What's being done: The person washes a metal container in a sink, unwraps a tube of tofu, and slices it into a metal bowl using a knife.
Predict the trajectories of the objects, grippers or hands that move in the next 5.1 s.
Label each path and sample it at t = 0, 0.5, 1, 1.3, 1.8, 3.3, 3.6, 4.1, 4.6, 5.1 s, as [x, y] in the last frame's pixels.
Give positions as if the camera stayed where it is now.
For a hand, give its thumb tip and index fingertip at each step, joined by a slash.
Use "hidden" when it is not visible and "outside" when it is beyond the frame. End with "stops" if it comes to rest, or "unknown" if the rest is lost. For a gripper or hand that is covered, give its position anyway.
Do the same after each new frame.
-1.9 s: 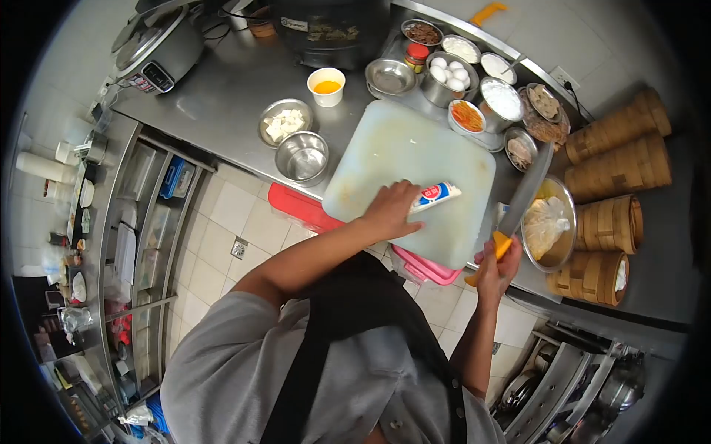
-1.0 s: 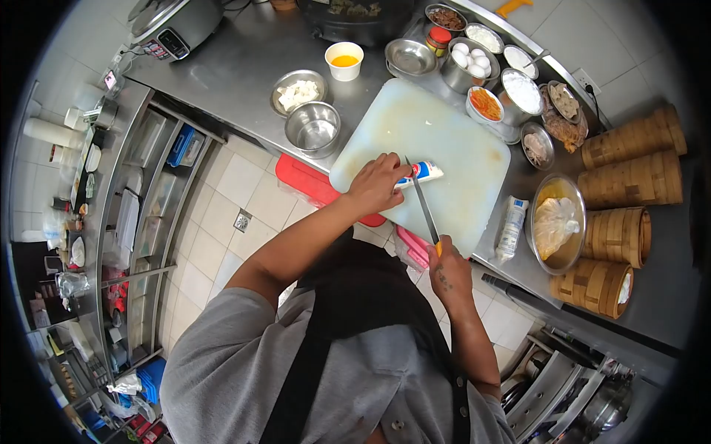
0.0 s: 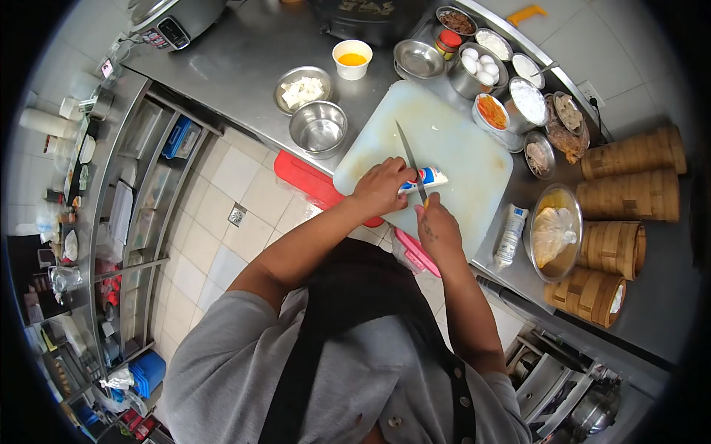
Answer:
knife with orange handle: [418, 178] [423, 201] [423, 202] [472, 187] [473, 196] stops
longer piece of tube tofu: [409, 184] [407, 185] [388, 169] [390, 172] [423, 186] [222, 203] [224, 193] [227, 203] [281, 195] [316, 189]
printed plastic tofu wrapper: hidden hidden [388, 169] [390, 172] [423, 186] [225, 201] [228, 189] [237, 194] [356, 215] [439, 323]
left hand: [402, 198]/[412, 180] [402, 197]/[413, 176] [391, 182]/[387, 153] [405, 180]/[391, 148] [420, 167]/[413, 161] [215, 206]/[238, 179] [224, 192]/[244, 168] [228, 195]/[262, 171] [253, 192]/[285, 170] [288, 179]/[325, 165]
right hand: [421, 213]/[433, 211] [423, 221]/[435, 218] [428, 225]/[441, 220] [466, 212]/[483, 203] [443, 210]/[452, 195] [221, 203]/[224, 192] [213, 186]/[215, 180] [216, 189]/[220, 182] [396, 199]/[393, 190] [449, 330]/[446, 326]

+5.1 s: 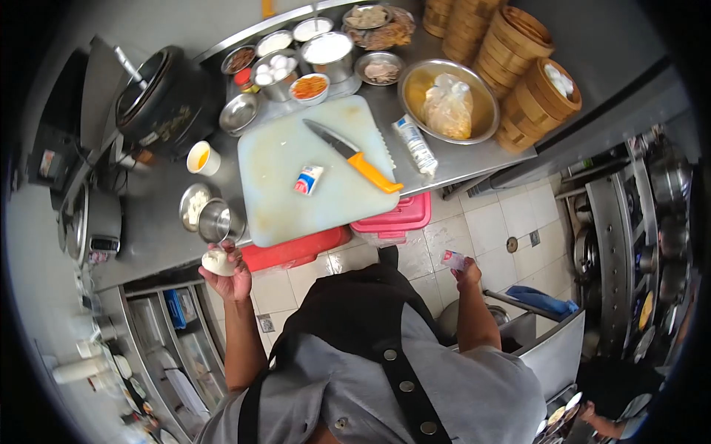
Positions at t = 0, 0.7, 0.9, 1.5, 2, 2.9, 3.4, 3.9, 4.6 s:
longer piece of tube tofu: [218, 262] [318, 184] [344, 164] [311, 150] [328, 144] [351, 154] [293, 206] [276, 206] [262, 208]
left hand: [198, 271]/[209, 244] [296, 185]/[320, 160] [323, 164]/[345, 144] [293, 152]/[311, 133] [308, 145]/[325, 126] [338, 147]/[351, 137] [266, 201]/[290, 184] [279, 207]/[275, 196] [232, 196]/[260, 186]

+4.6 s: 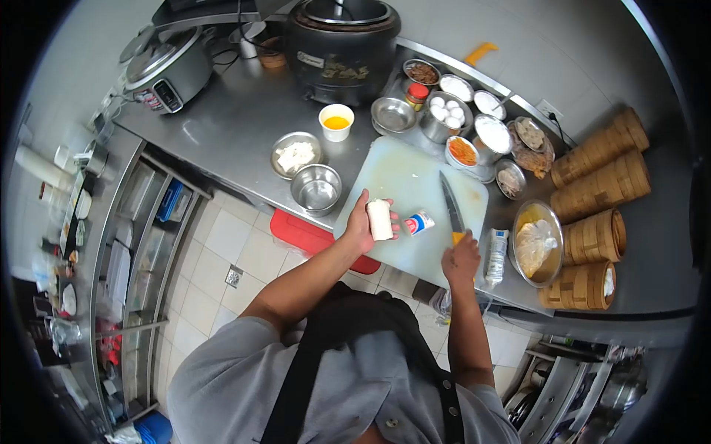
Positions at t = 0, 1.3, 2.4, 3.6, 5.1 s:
knife with orange handle: [455, 220] [371, 234] [362, 237] [391, 234] [380, 246]
longer piece of tube tofu: [380, 220] [336, 194] [332, 196] [319, 210] [320, 217]
left hand: [363, 188]/[392, 202] [308, 174]/[343, 175] [293, 184]/[330, 178] [291, 167]/[344, 195] [279, 177]/[341, 193]
right hand: [450, 247]/[467, 229] [370, 255]/[377, 245] [364, 262]/[368, 243] [399, 250]/[402, 245] [388, 261]/[389, 259]

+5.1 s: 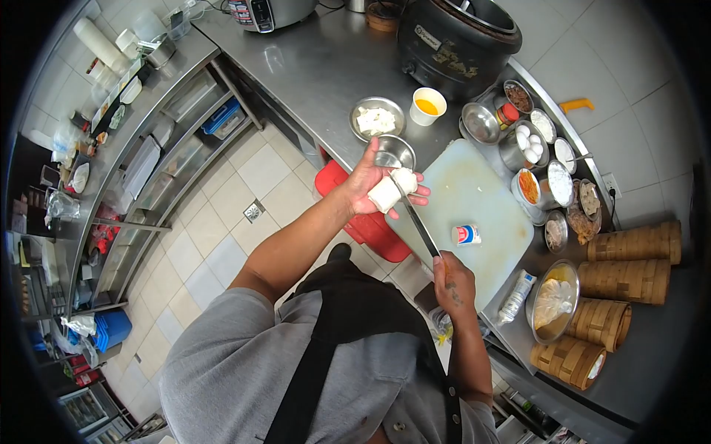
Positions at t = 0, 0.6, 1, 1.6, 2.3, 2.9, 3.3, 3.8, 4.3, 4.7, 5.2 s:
knife with orange handle: [429, 242] [423, 243] [431, 238] [507, 265] [516, 266] [508, 252] [509, 249] [498, 245] [516, 245] [519, 224] [519, 224]
longer piece of tube tofu: [392, 190] [392, 190] [387, 175] [392, 167] stops
left hand: [369, 134]/[422, 177] [370, 137]/[421, 179] [393, 146]/[412, 166] [409, 156]/[407, 145] [467, 247]/[474, 228] [390, 172]/[390, 171] [399, 156]/[399, 155] [259, 200]/[251, 201] [252, 206]/[244, 196] [437, 251]/[454, 225] [464, 249]/[470, 236]
right hand: [438, 260]/[439, 258] [442, 261]/[442, 258] [448, 259]/[447, 256] [495, 290]/[487, 292] [494, 284]/[503, 282] [493, 272]/[506, 268] [498, 272]/[509, 270] [500, 272]/[508, 270] [490, 263]/[503, 260] [477, 235]/[475, 237] [481, 244]/[484, 239]

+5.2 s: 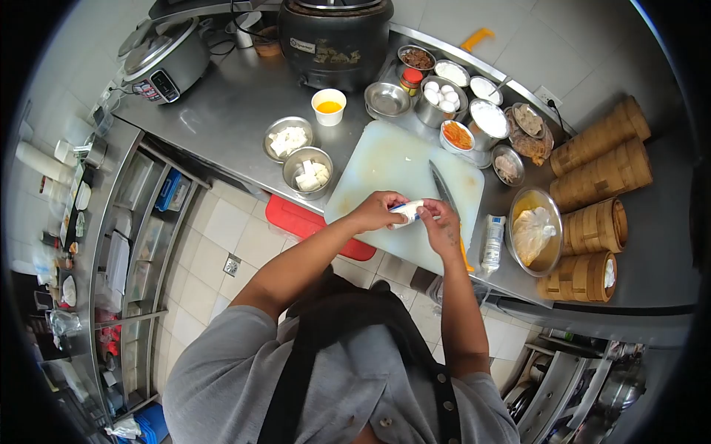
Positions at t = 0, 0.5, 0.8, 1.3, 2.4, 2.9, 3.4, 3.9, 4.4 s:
shorter piece of tube tofu: [407, 212] [394, 214] [374, 204] [365, 200] [387, 205] [395, 208] [395, 211] [384, 208] [397, 217]
printed plastic tofu wrapper: [407, 212] [396, 214] [379, 203] [373, 200] [396, 209] [404, 211] [407, 213] [408, 204] [451, 301]
left hand: [405, 221]/[408, 206] [389, 215]/[394, 203] [366, 203]/[378, 194] [352, 197]/[379, 188] [378, 200]/[402, 191] [386, 204]/[408, 197] [392, 204]/[410, 199] [381, 202]/[403, 196] [381, 202]/[406, 202]
right hand: [420, 210]/[423, 203] [413, 200]/[412, 198] [394, 190]/[393, 187] [382, 189]/[382, 182] [403, 197]/[401, 193] [411, 201]/[411, 196] [408, 204]/[407, 195] [414, 194]/[416, 188] [466, 298]/[458, 294]

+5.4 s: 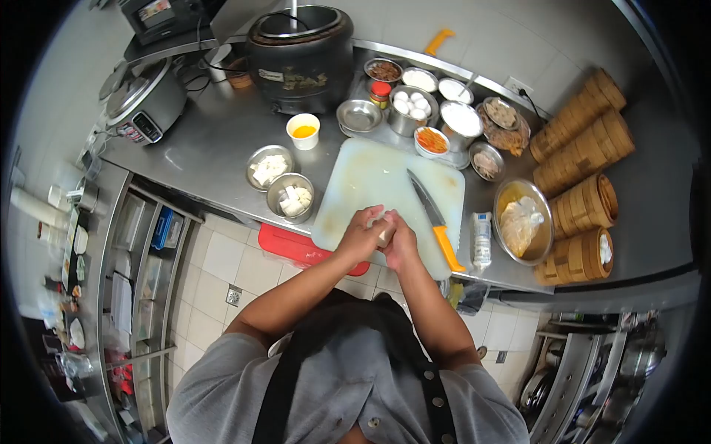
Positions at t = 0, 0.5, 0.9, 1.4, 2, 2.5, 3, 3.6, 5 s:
knife with orange handle: [435, 220] [434, 218] [432, 218] [365, 244] [361, 243] [360, 243] [366, 241] [361, 249] [377, 239]
shorter piece of tube tofu: [382, 231] [344, 228] [339, 217] [330, 202] [330, 204] [332, 205] [323, 205] [325, 208] [323, 219]
left hand: [383, 216]/[375, 206] [323, 205]/[351, 209] [313, 198]/[344, 201] [302, 185]/[328, 186] [301, 185]/[326, 187] [305, 188]/[329, 190] [310, 184]/[324, 184] [315, 186]/[328, 188] [286, 181]/[346, 200]
right hand: [395, 212]/[383, 214] [422, 242]/[434, 223] [433, 242]/[441, 231] [372, 270]/[378, 252] [368, 269]/[373, 251] [367, 267]/[373, 250] [372, 265]/[375, 256] [366, 272]/[369, 263] [388, 263]/[392, 247]

